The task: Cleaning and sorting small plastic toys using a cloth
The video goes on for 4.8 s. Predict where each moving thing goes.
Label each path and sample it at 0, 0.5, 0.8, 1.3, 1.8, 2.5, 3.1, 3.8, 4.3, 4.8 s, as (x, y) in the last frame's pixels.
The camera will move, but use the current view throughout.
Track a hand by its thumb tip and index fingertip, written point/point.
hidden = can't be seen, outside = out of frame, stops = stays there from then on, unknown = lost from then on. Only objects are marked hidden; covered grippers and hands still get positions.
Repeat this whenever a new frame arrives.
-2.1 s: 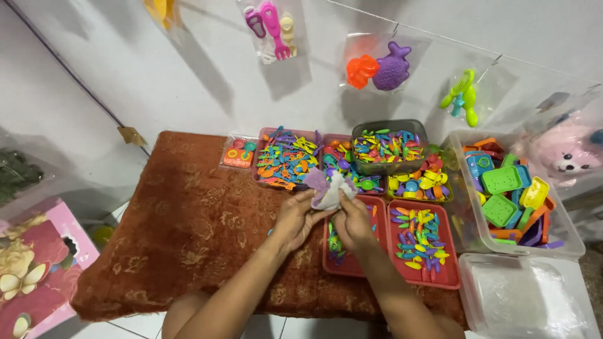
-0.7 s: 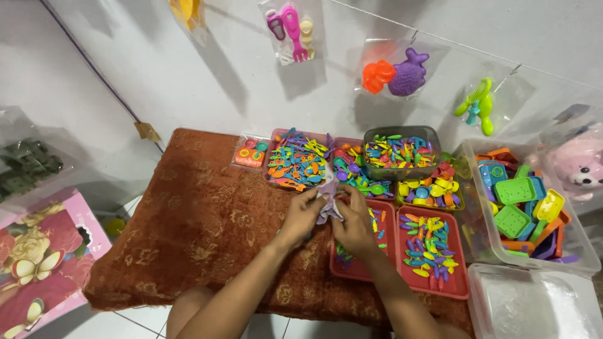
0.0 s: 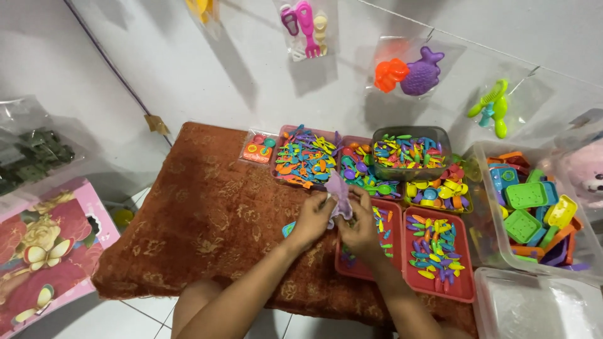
purple and white cloth: (338, 198) (338, 197) (339, 210) (344, 208) (336, 189) (331, 190) (333, 193) (339, 215) (335, 209) (340, 200)
left hand: (336, 200)/(341, 206) (332, 201)/(329, 183) (324, 211)/(337, 192) (328, 202)/(335, 196) (334, 204)/(336, 190) (328, 203)/(335, 198) (332, 193)/(338, 187) (331, 207)/(340, 196) (330, 209)/(340, 194) (329, 210)/(340, 204)
right hand: (333, 215)/(334, 209) (358, 195)/(354, 195) (345, 207)/(345, 202) (343, 203)/(355, 186) (334, 209)/(340, 198) (335, 210)/(339, 195) (344, 210)/(348, 191) (350, 210)/(347, 199) (343, 208)/(342, 202) (354, 200)/(352, 196)

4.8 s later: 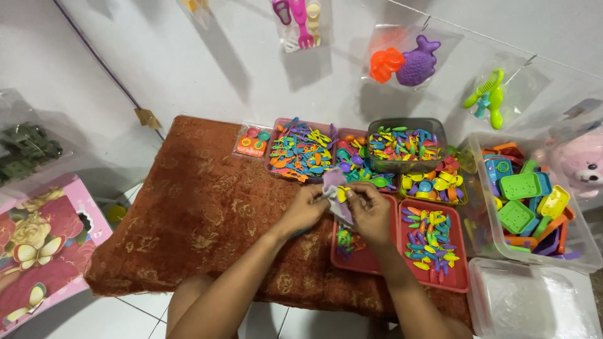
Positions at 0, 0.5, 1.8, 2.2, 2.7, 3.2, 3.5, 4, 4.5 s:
purple and white cloth: (335, 194) (333, 206) (332, 209) (330, 214) (330, 217) (333, 214) (330, 200) (333, 205) (334, 206)
left hand: (324, 205)/(336, 198) (327, 199)/(337, 191) (325, 196)/(332, 183) (331, 201)/(325, 198) (327, 202)/(325, 204) (328, 202)/(332, 193) (327, 203)/(331, 190) (326, 205)/(335, 190) (326, 206)/(336, 170)
right hand: (350, 193)/(347, 190) (346, 200)/(342, 195) (336, 205)/(338, 189) (346, 198)/(341, 189) (336, 202)/(336, 187) (340, 198)/(340, 191) (339, 200)/(339, 193) stops

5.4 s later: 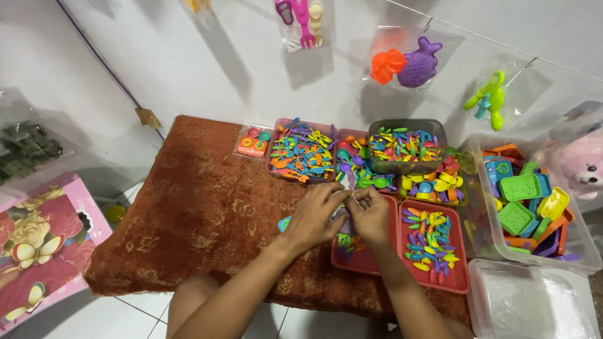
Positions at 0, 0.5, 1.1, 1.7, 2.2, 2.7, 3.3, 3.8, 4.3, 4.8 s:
purple and white cloth: (346, 205) (341, 202) (343, 205) (338, 211) (326, 198) (367, 192) (340, 207) (328, 204) (308, 189) (301, 181)
small yellow toy pot: hidden (334, 190) (339, 194) (331, 187) (319, 186) (310, 184) (284, 202) stops
left hand: (345, 214)/(350, 191) (336, 199)/(340, 178) (330, 194)/(340, 182) (337, 196)/(337, 179) (328, 188)/(319, 206) (313, 190)/(308, 173) (299, 183)/(313, 189) (318, 184)/(328, 186) (296, 165)/(301, 171) (287, 163)/(292, 168)
right hand: (347, 196)/(352, 199) (339, 199)/(342, 184) (337, 201)/(348, 189) (340, 201)/(347, 187) (329, 211)/(322, 204) (380, 185)/(380, 179) (355, 201)/(363, 178) (392, 268)/(397, 242) outside/(483, 317) (389, 183)/(390, 184)

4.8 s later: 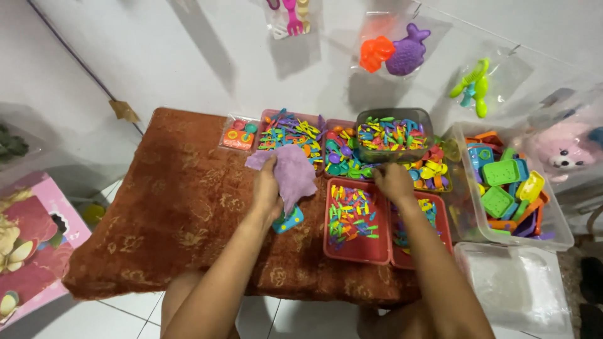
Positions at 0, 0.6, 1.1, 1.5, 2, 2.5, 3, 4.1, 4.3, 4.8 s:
purple and white cloth: (288, 172) (304, 176) (327, 197) (321, 199) (323, 200) (320, 197) (327, 194) (337, 206) (335, 210) (334, 211)
small green toy pan: hidden (350, 175) (323, 174) (321, 187) hidden hidden hidden hidden hidden hidden
left hand: (273, 155)/(278, 159) (305, 165)/(301, 168) (323, 185)/(322, 178) (324, 197)/(326, 203) (334, 207)/(325, 220) (332, 205)/(328, 206) (293, 173)/(326, 186) (335, 211)/(335, 206) (332, 223)/(334, 221) (335, 216)/(329, 226)
right hand: (375, 172)/(376, 173) (365, 176)/(364, 173) (347, 184)/(336, 189) (340, 196)/(339, 178) (345, 201)/(348, 191) (332, 196)/(342, 191) (343, 194)/(353, 185) (351, 203)/(346, 204) (347, 206)/(350, 195) (346, 211)/(345, 197)

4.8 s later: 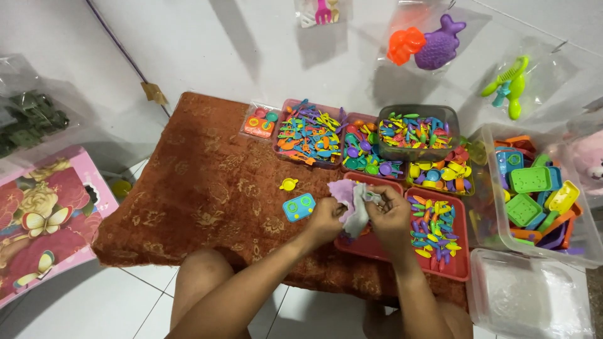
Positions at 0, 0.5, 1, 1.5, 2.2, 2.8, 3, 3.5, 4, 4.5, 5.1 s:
purple and white cloth: (353, 204) (351, 200) (353, 199) (355, 201) (351, 202) (352, 200) (351, 199) (344, 206) (292, 158) (254, 146) (273, 154)
small green toy pan: hidden hidden hidden hidden hidden hidden hidden (359, 196) (336, 199) (320, 191) (320, 191)
left hand: (355, 210)/(347, 219) (354, 205)/(346, 208) (346, 209)/(350, 204) (347, 217)/(340, 219) (353, 208)/(348, 216) (349, 205)/(348, 208) (343, 207)/(343, 210) (333, 206)/(339, 202) (276, 151)/(282, 149) (203, 144)/(231, 127) (231, 127)/(256, 126)
right hand: (366, 205)/(367, 191) (365, 202)/(365, 190) (367, 198)/(365, 191) (371, 196)/(366, 195) (363, 202)/(364, 190) (367, 202)/(363, 192) (370, 206)/(360, 187) (359, 202)/(368, 195) (349, 196)/(346, 190) (317, 166)/(317, 158) (343, 123)/(347, 120)

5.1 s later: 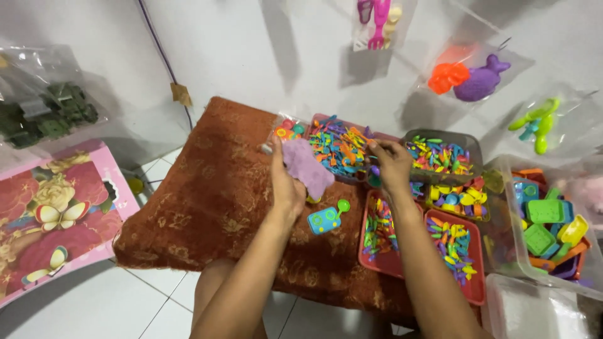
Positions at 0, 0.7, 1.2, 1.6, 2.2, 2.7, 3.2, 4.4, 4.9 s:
purple and white cloth: (307, 167) (347, 189) (357, 194) (365, 200) (372, 216) (373, 215) (374, 221) (377, 206) (373, 206)
orange toy utensil set: (356, 141) (355, 185) (357, 192) (370, 203) hidden hidden hidden hidden hidden
left hand: (274, 137)/(291, 138) (347, 173)/(341, 171) (357, 182)/(347, 176) (355, 177)/(367, 178) (379, 206)/(374, 202) (376, 203)/(377, 200) (376, 208)/(377, 203) (380, 206)/(371, 201) (374, 204)/(366, 199)
right hand: (372, 144)/(375, 141) (381, 200)/(386, 187) (385, 207)/(375, 197) (387, 206)/(390, 205) (386, 214)/(386, 207) (386, 213)/(386, 208) (391, 208)/(384, 206) (384, 203)/(383, 203) (380, 205)/(382, 204)

